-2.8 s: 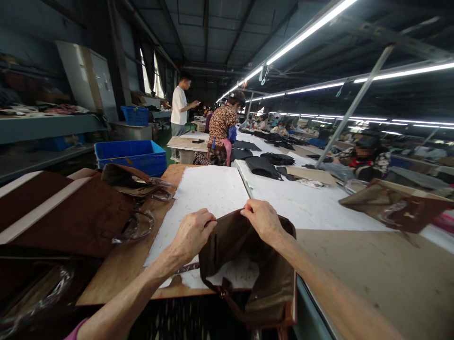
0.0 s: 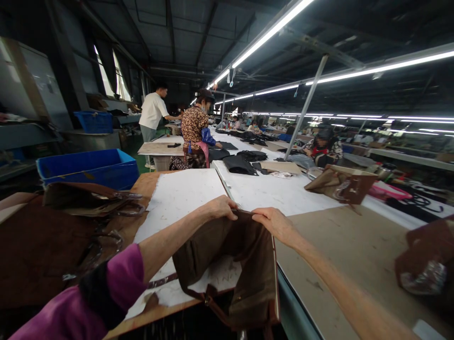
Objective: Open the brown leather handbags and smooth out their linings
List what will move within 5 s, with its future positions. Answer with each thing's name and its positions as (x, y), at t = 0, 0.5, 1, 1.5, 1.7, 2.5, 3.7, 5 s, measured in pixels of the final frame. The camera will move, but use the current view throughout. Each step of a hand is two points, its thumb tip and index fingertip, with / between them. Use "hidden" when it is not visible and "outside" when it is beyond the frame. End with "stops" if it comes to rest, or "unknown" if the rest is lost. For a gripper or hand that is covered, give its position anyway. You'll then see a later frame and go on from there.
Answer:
brown leather handbag with olive lining: (228, 266) (226, 266) (225, 266) (227, 269) (227, 269) (227, 267) (260, 279) (214, 248)
left hand: (236, 220)/(241, 217) (241, 218)/(242, 218) (239, 212)/(235, 217) (234, 215)/(234, 220) (228, 215)/(227, 220) (195, 226)/(199, 233) (149, 227)/(157, 221) (185, 216)/(195, 210)
right hand: (255, 217)/(258, 227) (248, 215)/(253, 224) (246, 214)/(248, 220) (244, 215)/(243, 220) (243, 215)/(244, 220) (238, 214)/(240, 220) (248, 219)/(244, 220) unknown

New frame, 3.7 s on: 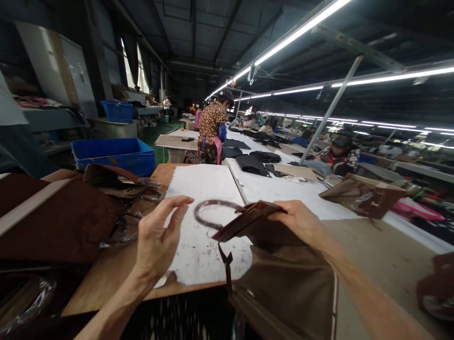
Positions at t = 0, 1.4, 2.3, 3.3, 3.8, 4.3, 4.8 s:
brown leather handbag with olive lining: (282, 272) (234, 239) (231, 234) (231, 237) (228, 238) (229, 240) (227, 231)
left hand: (190, 210)/(193, 206) (209, 206)/(216, 202) (203, 210)/(221, 206) (205, 214)/(223, 211) (205, 214)/(221, 209) (207, 214)/(219, 209) (208, 191)/(215, 192)

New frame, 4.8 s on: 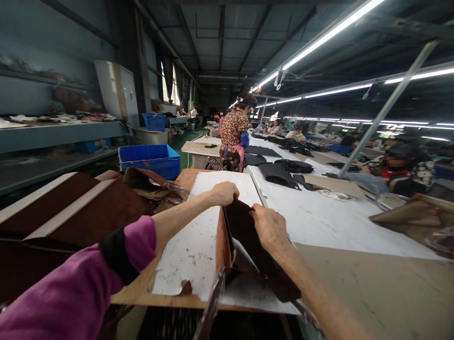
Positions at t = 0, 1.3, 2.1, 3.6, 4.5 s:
brown leather handbag with olive lining: (247, 249) (254, 253) (251, 252) (266, 262) (261, 258)
left hand: (228, 202)/(235, 203) (237, 204)/(236, 206) (234, 210)/(234, 213) (302, 239)/(320, 238) (243, 252)/(245, 255)
right hand: (252, 213)/(253, 215) (253, 207)/(254, 210) (252, 209)/(254, 211) (299, 257)/(295, 251) (321, 259)/(300, 254)

